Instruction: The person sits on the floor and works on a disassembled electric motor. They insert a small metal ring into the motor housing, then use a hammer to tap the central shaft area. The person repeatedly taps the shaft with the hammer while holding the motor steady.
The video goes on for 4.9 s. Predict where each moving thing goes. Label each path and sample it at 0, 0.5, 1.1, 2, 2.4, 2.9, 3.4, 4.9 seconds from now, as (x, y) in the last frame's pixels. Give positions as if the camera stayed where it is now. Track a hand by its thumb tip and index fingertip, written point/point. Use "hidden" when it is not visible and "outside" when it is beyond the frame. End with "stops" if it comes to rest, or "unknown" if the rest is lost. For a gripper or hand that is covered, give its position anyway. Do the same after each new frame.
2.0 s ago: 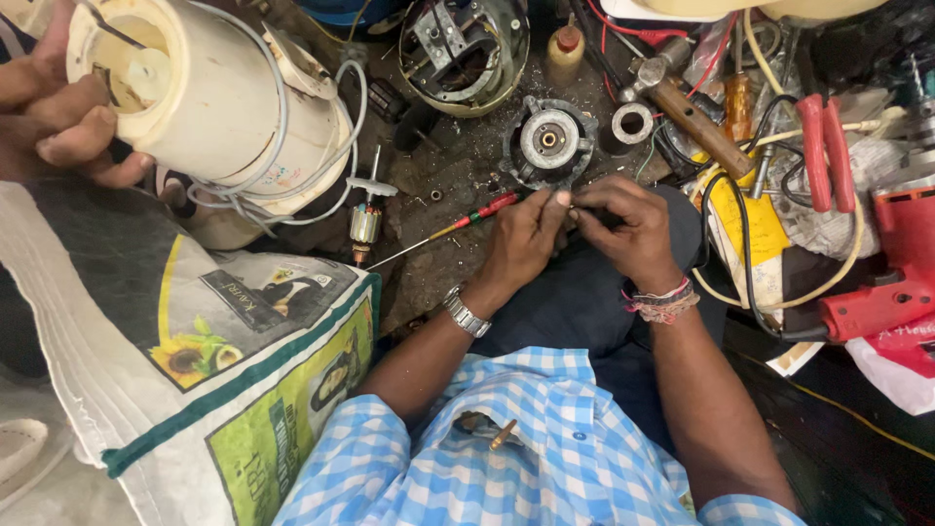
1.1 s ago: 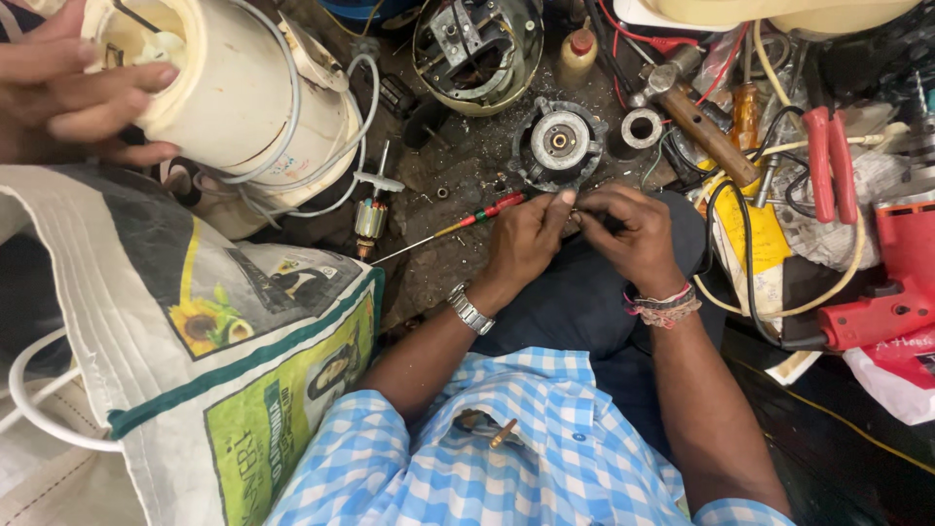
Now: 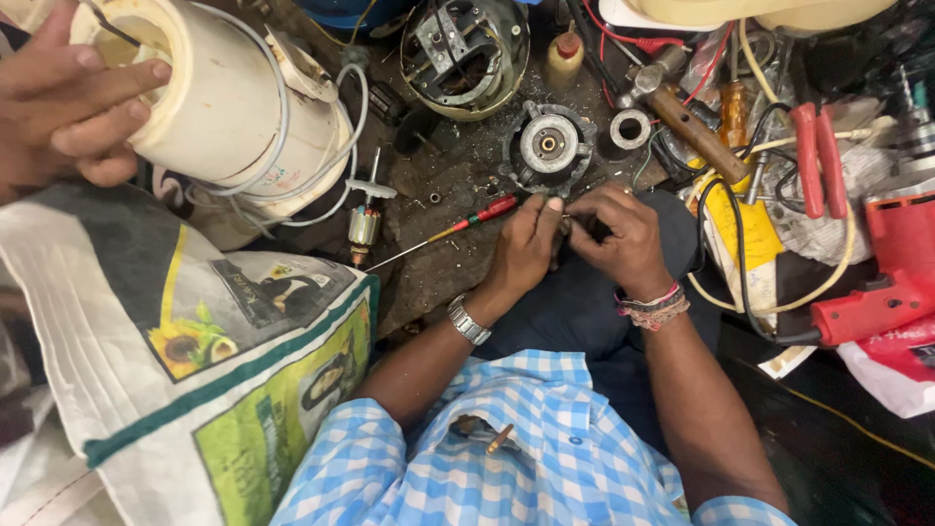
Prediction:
round grey metal motor housing: (548, 148) (548, 148) (548, 148) (556, 138) (553, 146) (557, 118) (579, 165) (632, 178)
small metal pin: (565, 219) (564, 219) (577, 201) (576, 198) (588, 195) hidden hidden hidden
left hand: (557, 204)/(559, 219) (555, 202)/(562, 231) (525, 158)/(547, 135) (546, 182)/(540, 136) (553, 176)/(544, 142) (514, 118)/(524, 116) (551, 159)/(570, 156) (582, 184)/(585, 174)
right hand: (571, 222)/(577, 208) (573, 222)/(575, 209) (579, 205)/(585, 192) (577, 202)/(587, 190) (588, 196)/(596, 187) (627, 179)/(637, 168) (605, 189)/(614, 173) (592, 191)/(607, 168)

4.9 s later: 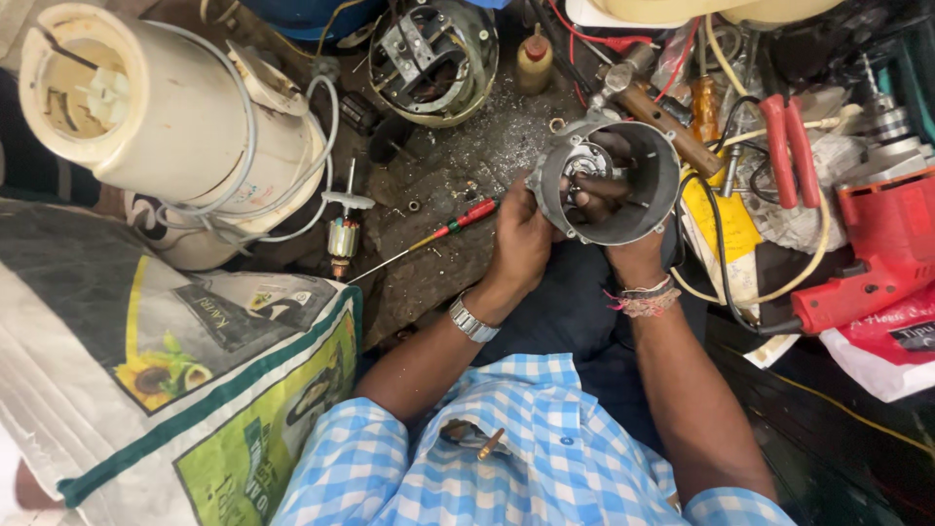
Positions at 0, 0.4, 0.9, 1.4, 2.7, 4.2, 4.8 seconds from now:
right hand: (569, 196)/(582, 173) (577, 197)/(595, 180) (578, 199)/(591, 184) (574, 200)/(592, 180) (578, 193)/(626, 147) (576, 199)/(609, 164) (594, 192)/(610, 166)

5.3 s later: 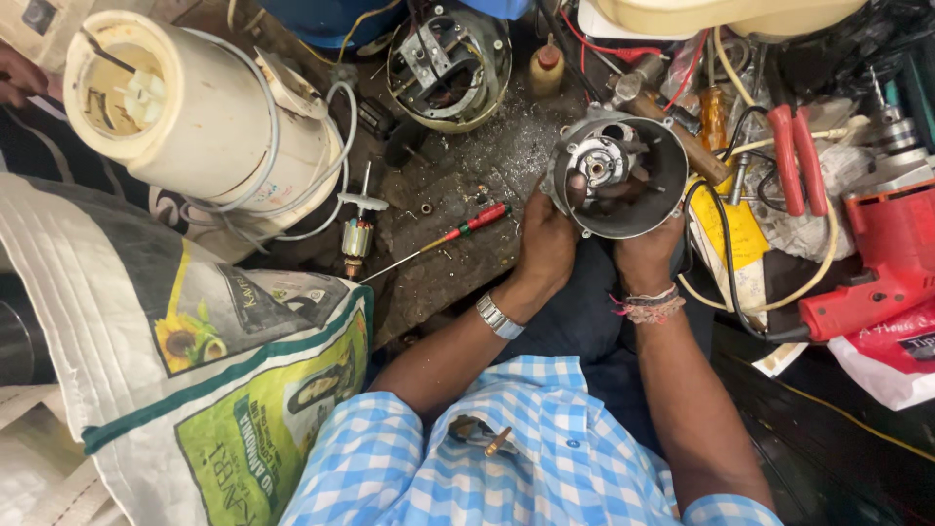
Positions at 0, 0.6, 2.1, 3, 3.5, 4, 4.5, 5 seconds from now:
round grey metal motor housing: (618, 175) (620, 174) (544, 141) stops
left hand: (578, 180)/(585, 166) (582, 177)/(587, 160) (431, 244)/(434, 233) (463, 266)/(458, 254) (567, 209)/(564, 199) (569, 200)/(565, 186) stops
right hand: (611, 193)/(622, 171) (608, 193)/(623, 174) (613, 176)/(628, 158) (560, 212)/(564, 198) (577, 201)/(579, 195) (577, 185)/(582, 189) (581, 195)/(582, 186) (583, 193)/(582, 181)

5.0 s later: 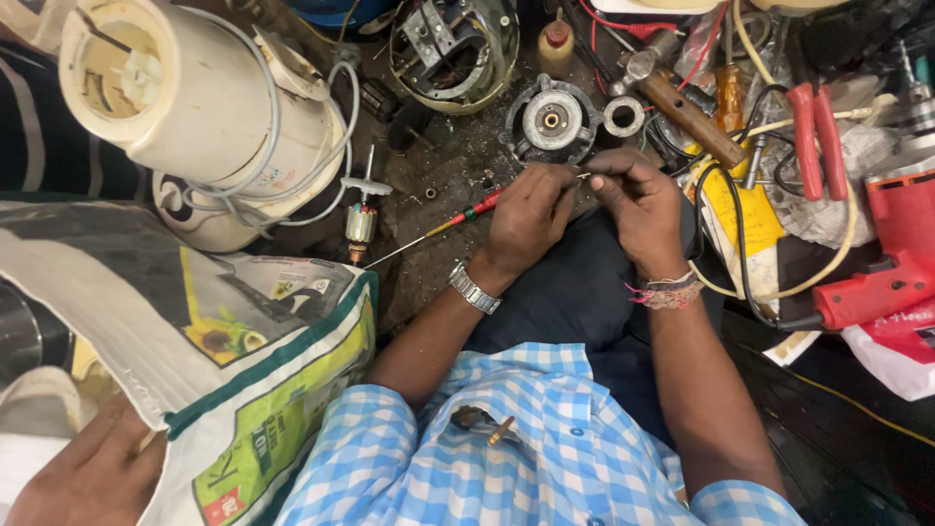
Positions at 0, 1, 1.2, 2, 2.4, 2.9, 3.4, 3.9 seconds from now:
left hand: (573, 188)/(571, 178) (547, 177)/(544, 130) (547, 186)/(547, 123) (541, 194)/(549, 128) (539, 197)/(548, 126) (536, 197)/(547, 128) (541, 219)/(536, 180) (588, 153)/(556, 105)
right hand: (594, 181)/(593, 170) (597, 121)/(598, 111) (580, 114)/(571, 98) (591, 122)/(568, 80) (577, 121)/(565, 103) (582, 134)/(559, 117) (560, 225)/(558, 209) (615, 196)/(622, 188)

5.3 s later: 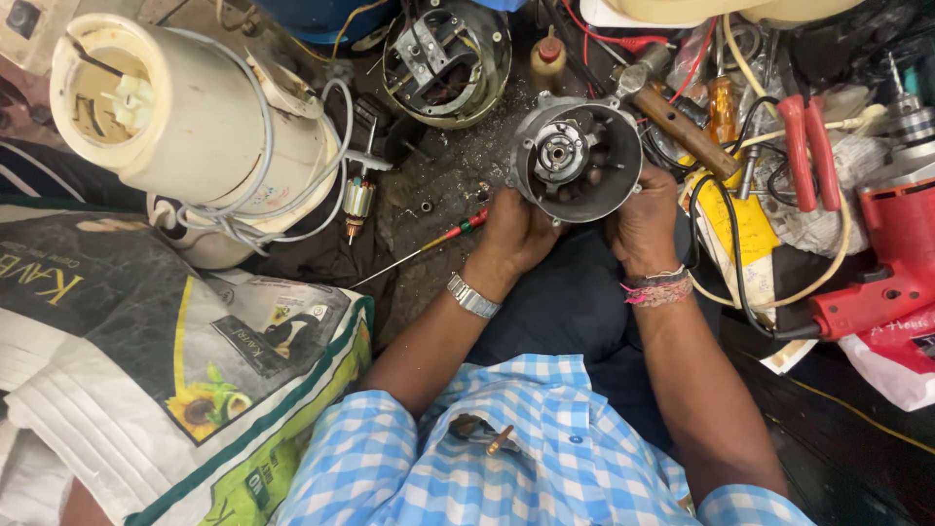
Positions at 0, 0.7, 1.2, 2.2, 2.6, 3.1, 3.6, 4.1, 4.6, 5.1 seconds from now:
round grey metal motor housing: (577, 159) (569, 183) (583, 192) (590, 190) (595, 193) (589, 189) (588, 168) (583, 173) (572, 163) (542, 153)
left hand: (535, 165)/(563, 156) (521, 152)/(554, 156) (536, 155)/(557, 174) (550, 148)/(558, 180) (551, 150)/(574, 168) (548, 147)/(564, 180) (549, 134)/(566, 172) (544, 137)/(568, 162) (530, 116)/(546, 133) (553, 175)/(528, 135)
right hand: (592, 176)/(601, 158) (618, 157)/(621, 144) (581, 203)/(577, 185) (580, 202)/(581, 180) (583, 201)/(585, 183) (588, 196)/(591, 154) (605, 176)/(602, 149) (596, 179)/(598, 138) (620, 143)/(636, 105) (629, 137)/(648, 101)

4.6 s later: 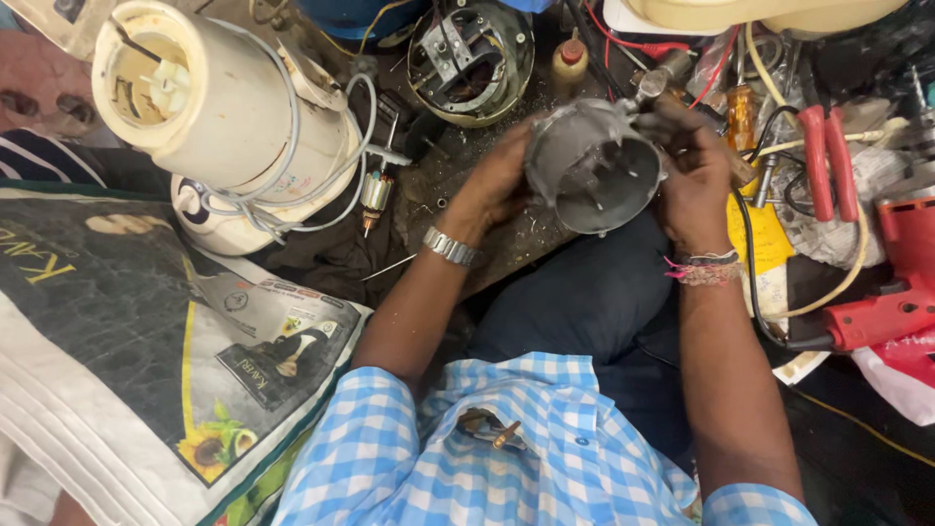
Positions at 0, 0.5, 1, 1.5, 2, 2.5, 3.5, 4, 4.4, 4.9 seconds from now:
round grey metal motor housing: (593, 165) (565, 152) (561, 163) (560, 155) (565, 146) stops
left hand: (553, 115)/(569, 133) (574, 176)/(551, 134) (538, 142)/(519, 133) (548, 144)/(551, 148) (554, 136)/(555, 130) (552, 135)/(554, 131) (550, 135)/(551, 134) (548, 140)/(550, 134) stops
right hand: (644, 146)/(662, 107) (654, 141)/(676, 104) (649, 147)/(660, 126) (613, 256)/(669, 197) (670, 338)/(699, 286) (710, 347)/(736, 297) (724, 118)/(747, 109) (734, 138)/(768, 107) (738, 126)/(750, 101) (775, 120)/(789, 84)

